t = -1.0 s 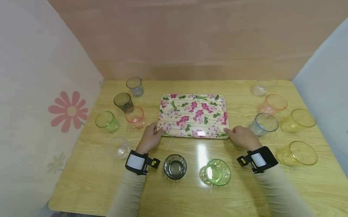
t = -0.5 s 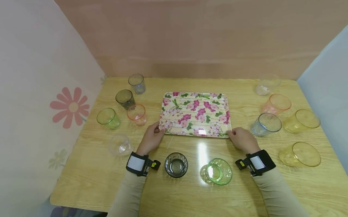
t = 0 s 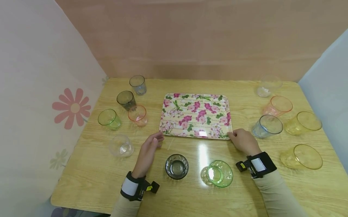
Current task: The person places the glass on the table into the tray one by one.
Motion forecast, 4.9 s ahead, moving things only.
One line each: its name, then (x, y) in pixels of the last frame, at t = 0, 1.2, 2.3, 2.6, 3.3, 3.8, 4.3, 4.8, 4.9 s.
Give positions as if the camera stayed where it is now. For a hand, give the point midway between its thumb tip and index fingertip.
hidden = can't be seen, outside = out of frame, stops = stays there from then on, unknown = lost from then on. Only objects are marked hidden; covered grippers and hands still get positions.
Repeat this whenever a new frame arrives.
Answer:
dark gray glass: (177, 166) (177, 167) (168, 124) (169, 110) (169, 98) (171, 96) stops
left hand: (162, 136) (183, 168) (174, 124) (175, 109) (174, 96) (176, 94) stops

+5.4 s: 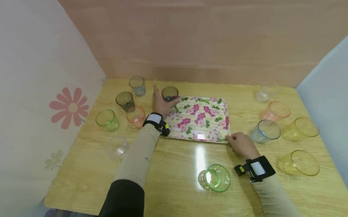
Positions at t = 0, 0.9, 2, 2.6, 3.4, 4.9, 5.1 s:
green glass: (216, 178) (216, 178) (216, 178) (217, 179) (207, 152) (168, 113) (168, 112)
left hand: (168, 91) (198, 124) (224, 178) (225, 184) (215, 155) (173, 112) (172, 111)

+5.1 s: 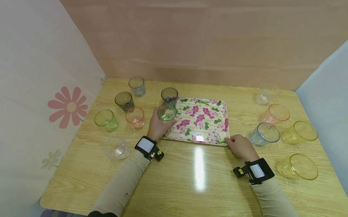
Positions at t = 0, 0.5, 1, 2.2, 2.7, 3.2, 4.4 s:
left hand: (171, 112) (171, 112) (171, 111) (170, 109) (169, 109) (166, 108) (156, 117)

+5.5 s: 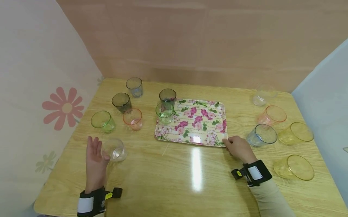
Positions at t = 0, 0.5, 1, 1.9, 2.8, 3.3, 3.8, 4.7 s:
clear glass: (115, 150) (114, 151) (114, 150) (141, 139) (156, 131) (159, 129) stops
left hand: (98, 144) (115, 149) (118, 149) (147, 139) (162, 130) (165, 127) (167, 126) (168, 126)

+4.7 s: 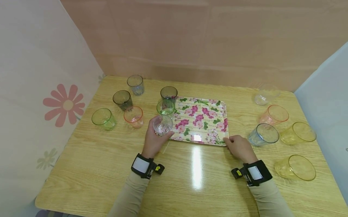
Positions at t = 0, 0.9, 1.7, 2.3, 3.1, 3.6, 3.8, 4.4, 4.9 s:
left hand: (169, 124) (161, 120) (154, 119) (158, 123) stops
right hand: (230, 146) (231, 146) (231, 146) (231, 145) (232, 145) (253, 146) (276, 146) (340, 155) (336, 162)

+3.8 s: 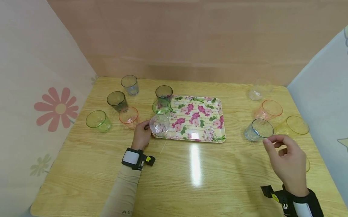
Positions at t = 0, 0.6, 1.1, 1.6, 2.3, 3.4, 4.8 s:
yellow glass: (291, 161) (291, 161) (291, 161) (291, 161) (287, 163) (220, 116) hidden
right hand: (272, 141) (333, 146) (330, 153) (301, 158) (290, 161) (222, 113) unknown

